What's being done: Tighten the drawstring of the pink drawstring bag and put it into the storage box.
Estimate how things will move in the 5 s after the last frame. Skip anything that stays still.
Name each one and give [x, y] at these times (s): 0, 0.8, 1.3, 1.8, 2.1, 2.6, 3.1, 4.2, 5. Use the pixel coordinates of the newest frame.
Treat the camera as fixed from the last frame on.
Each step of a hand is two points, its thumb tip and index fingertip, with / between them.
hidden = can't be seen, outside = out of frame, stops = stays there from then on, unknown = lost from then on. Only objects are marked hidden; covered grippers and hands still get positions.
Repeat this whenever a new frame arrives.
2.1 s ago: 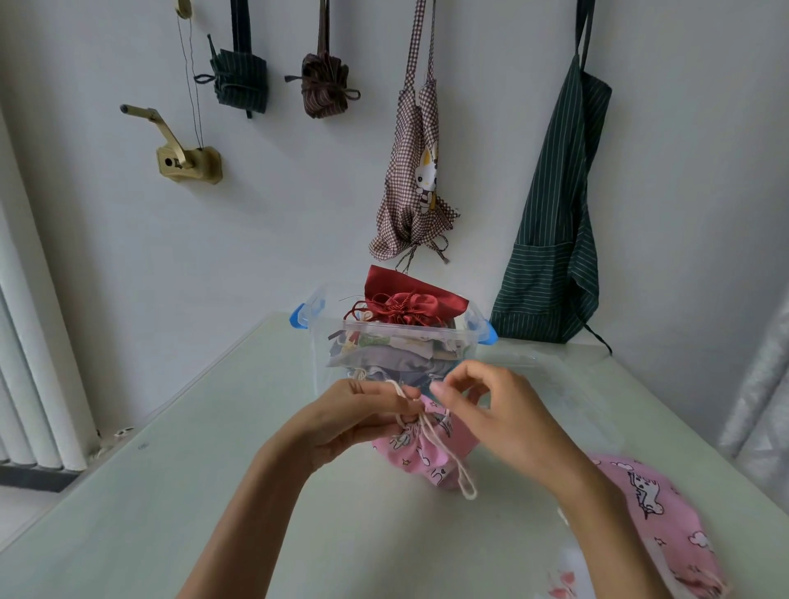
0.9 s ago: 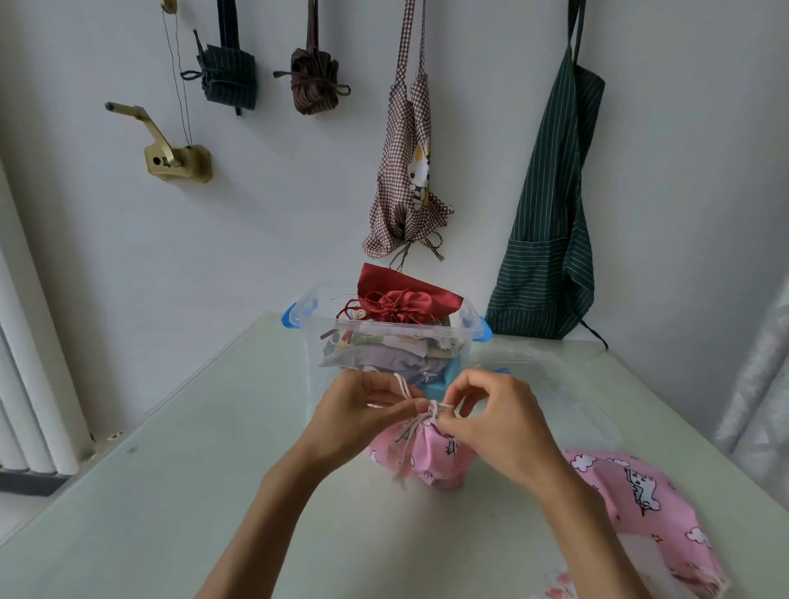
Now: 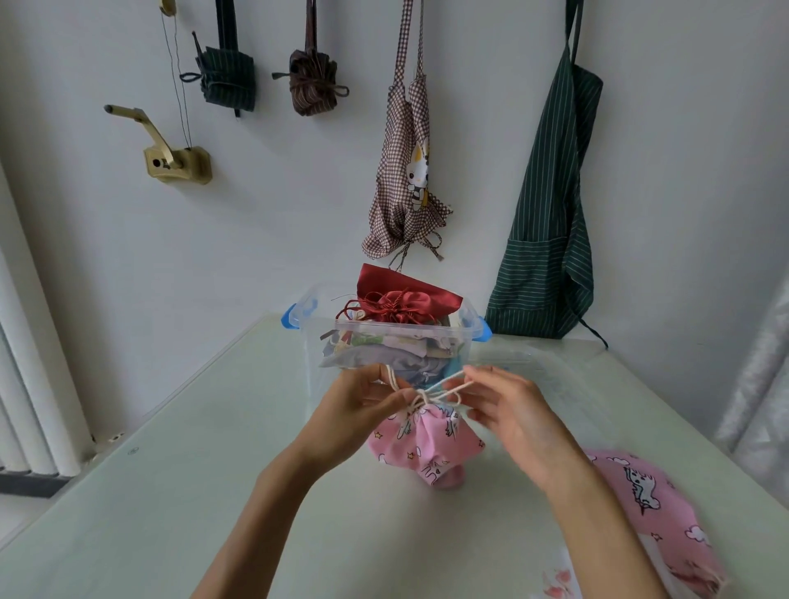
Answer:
pink unicorn drawstring bag: [427, 442] [430, 444] [433, 449] [410, 428] [411, 426] [423, 448] [405, 454] [424, 461] [422, 447]
left hand: [413, 393]/[408, 400] [413, 384]/[410, 395] [438, 403]/[418, 411] [364, 357]/[378, 364] [360, 356]/[384, 360] [409, 376]/[426, 383] [395, 376]/[415, 389] [423, 406]/[440, 441] [411, 417]/[419, 410]
right hand: [458, 372]/[447, 385] [436, 397]/[431, 384] [451, 377]/[449, 369] [493, 363]/[508, 380] [506, 366]/[512, 370] [446, 422]/[429, 405] [418, 437]/[417, 440] [445, 373]/[432, 421] [419, 409]/[407, 396]

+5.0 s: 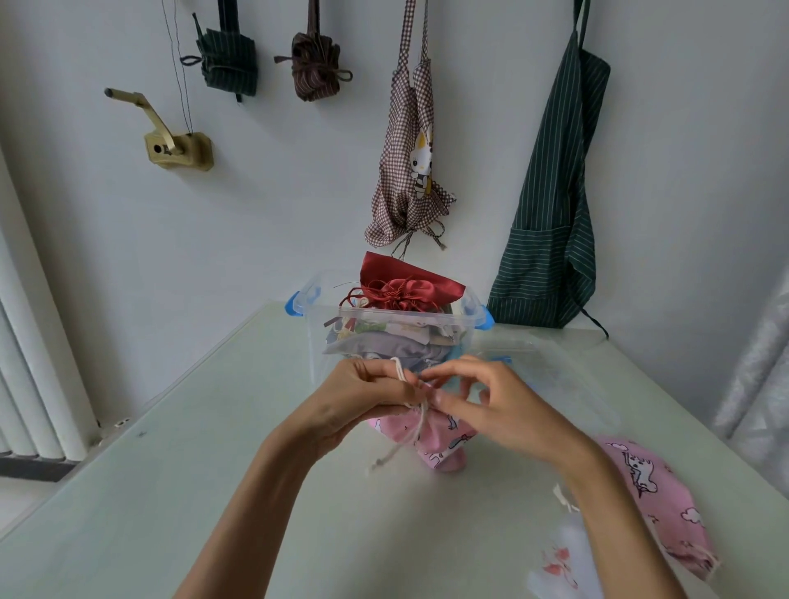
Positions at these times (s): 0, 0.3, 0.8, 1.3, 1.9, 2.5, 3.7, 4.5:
pink unicorn drawstring bag: [427, 431] [429, 433] [425, 429] [425, 420] [411, 422] [395, 443] [401, 299] [404, 287]
left hand: [416, 402]/[423, 395] [421, 400]/[420, 389] [422, 383]/[423, 368] [421, 370]/[425, 366] [408, 358]/[413, 371] [378, 397]/[353, 371] [376, 300]/[372, 306] [383, 292]/[396, 285]
right hand: [423, 394]/[412, 381] [427, 402]/[424, 404] [429, 383]/[413, 378] [434, 360]/[431, 365] [431, 376]/[426, 363] [412, 432]/[424, 402] [419, 297]/[400, 286] [443, 298]/[407, 286]

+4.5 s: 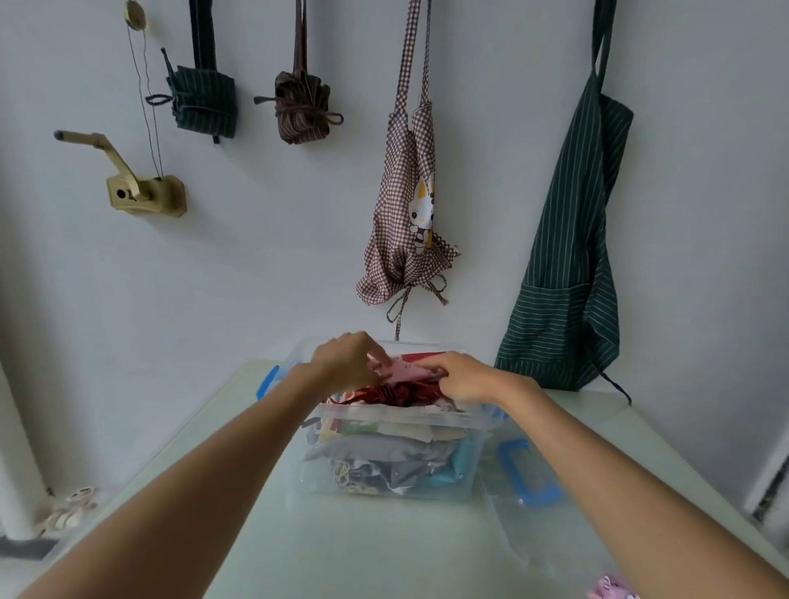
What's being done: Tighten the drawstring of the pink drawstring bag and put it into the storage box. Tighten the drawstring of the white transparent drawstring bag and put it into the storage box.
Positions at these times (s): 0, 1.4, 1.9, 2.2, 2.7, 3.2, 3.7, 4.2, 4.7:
pink unicorn drawstring bag: [402, 371] [387, 383] stops
left hand: [377, 373]/[393, 361] [358, 566]/[361, 510] outside outside outside outside outside outside outside
right hand: [449, 381]/[406, 362] outside outside outside outside outside outside outside outside

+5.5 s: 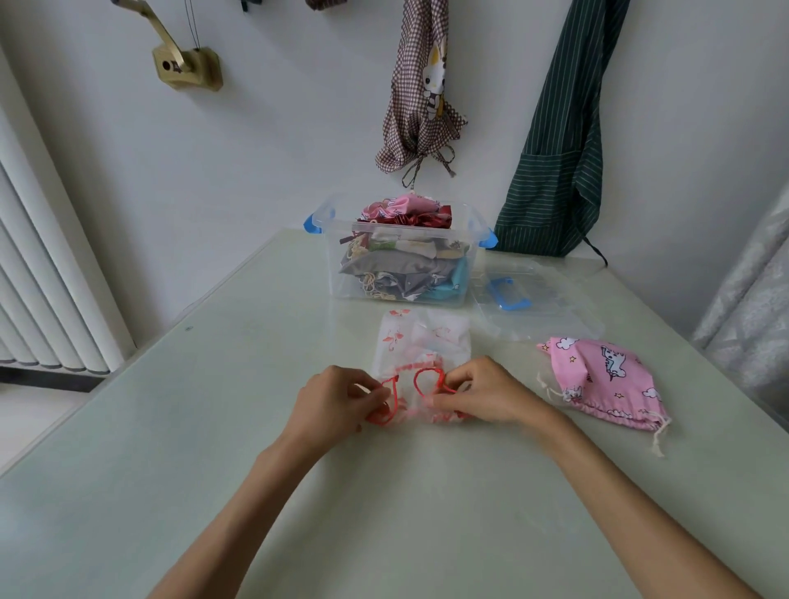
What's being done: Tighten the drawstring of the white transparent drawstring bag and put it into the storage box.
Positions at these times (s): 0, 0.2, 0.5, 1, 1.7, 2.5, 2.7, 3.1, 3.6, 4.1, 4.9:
white translucent bag with red drawstring: [422, 362] [420, 358] [425, 363] [419, 363] [431, 349] [424, 355] [423, 354] [428, 350] [439, 345] [450, 371] [462, 387]
left hand: [384, 388]/[384, 401] [367, 375]/[367, 390] [368, 373]/[366, 388] [371, 374]/[369, 389] [361, 356]/[374, 359] [388, 404]/[371, 386] [381, 396]/[371, 388] [386, 388]/[386, 393] [365, 358]/[354, 374] [370, 360]/[354, 383] [370, 398]/[378, 409]
right hand: [423, 403]/[433, 411] [456, 404]/[462, 403] [441, 437]/[465, 376] [421, 410]/[426, 404] [523, 340]/[548, 376] [464, 414]/[479, 402] [470, 407]/[482, 401] [468, 396]/[471, 386] [521, 338]/[531, 362] [517, 357]/[543, 395] [517, 404]/[513, 407]

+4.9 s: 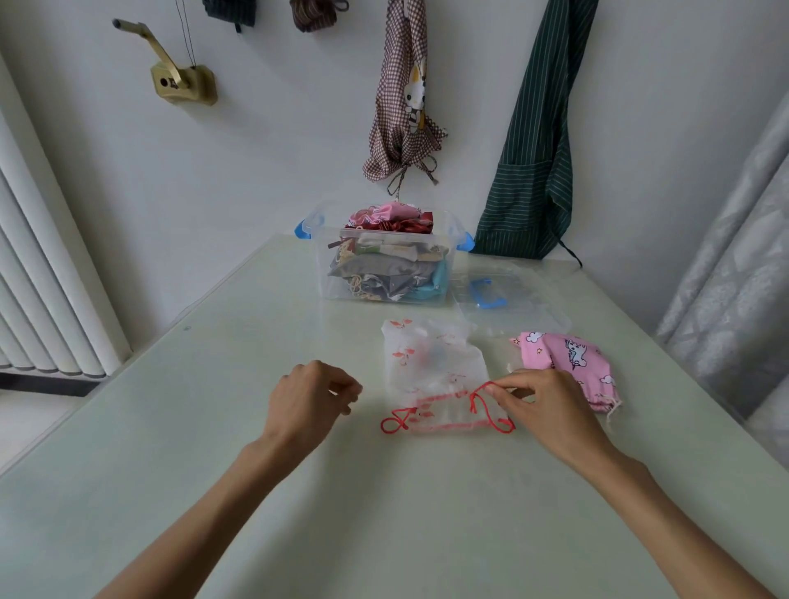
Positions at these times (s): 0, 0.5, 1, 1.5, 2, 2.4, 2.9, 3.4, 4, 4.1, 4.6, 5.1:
white translucent bag with red drawstring: [436, 375] [433, 376] [433, 360] [423, 357] [429, 364] [431, 361] [431, 365] [432, 361] [428, 359] [428, 364] [426, 355] [410, 354]
left hand: [354, 386]/[361, 396] [408, 406]/[398, 416] [371, 358]/[358, 378] [386, 387]/[379, 393] [377, 405]/[362, 401] [402, 397]/[391, 392] [404, 383]/[373, 389] [374, 350]/[353, 367] [371, 365]/[380, 385] [356, 356]/[369, 367] [293, 360]/[289, 359] [323, 353]/[307, 321]
right hand: [484, 389]/[481, 392] [475, 402]/[470, 410] [517, 344]/[544, 374] [472, 379]/[491, 389] [456, 391]/[460, 401] [469, 386]/[464, 393] [479, 376]/[474, 388] [494, 350]/[532, 374] [481, 359]/[481, 375] [495, 354]/[495, 362] [554, 338]/[573, 368] [514, 368]/[523, 354]

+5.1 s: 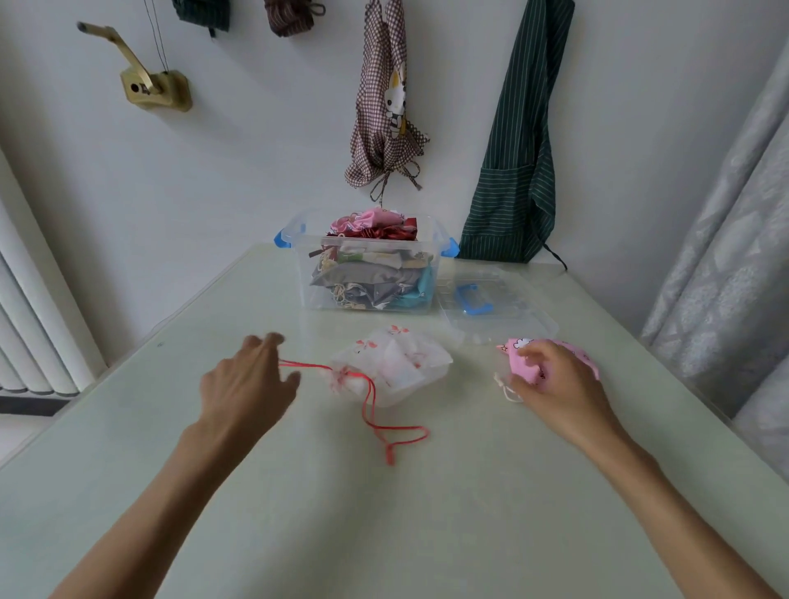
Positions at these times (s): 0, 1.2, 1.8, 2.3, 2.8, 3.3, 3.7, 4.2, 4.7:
white translucent bag with red drawstring: [394, 366] [394, 361] [381, 340] [391, 351] [418, 356] [409, 357] [409, 341] [398, 339] [416, 350]
left hand: [303, 369]/[286, 335] [309, 370]/[304, 375] [320, 304]/[336, 300] [378, 296]/[390, 310] [428, 353]/[441, 362] [405, 320]/[412, 346] [395, 310]/[403, 319] [394, 326]/[398, 321] [404, 306]/[398, 302]
right hand: [502, 378]/[511, 362] [392, 405]/[410, 413] [411, 346]/[403, 359] [395, 372]/[394, 377] [421, 264]/[424, 296] [407, 343]/[406, 344] [413, 309]/[414, 316] [405, 330]/[391, 307] [408, 307]/[403, 304]

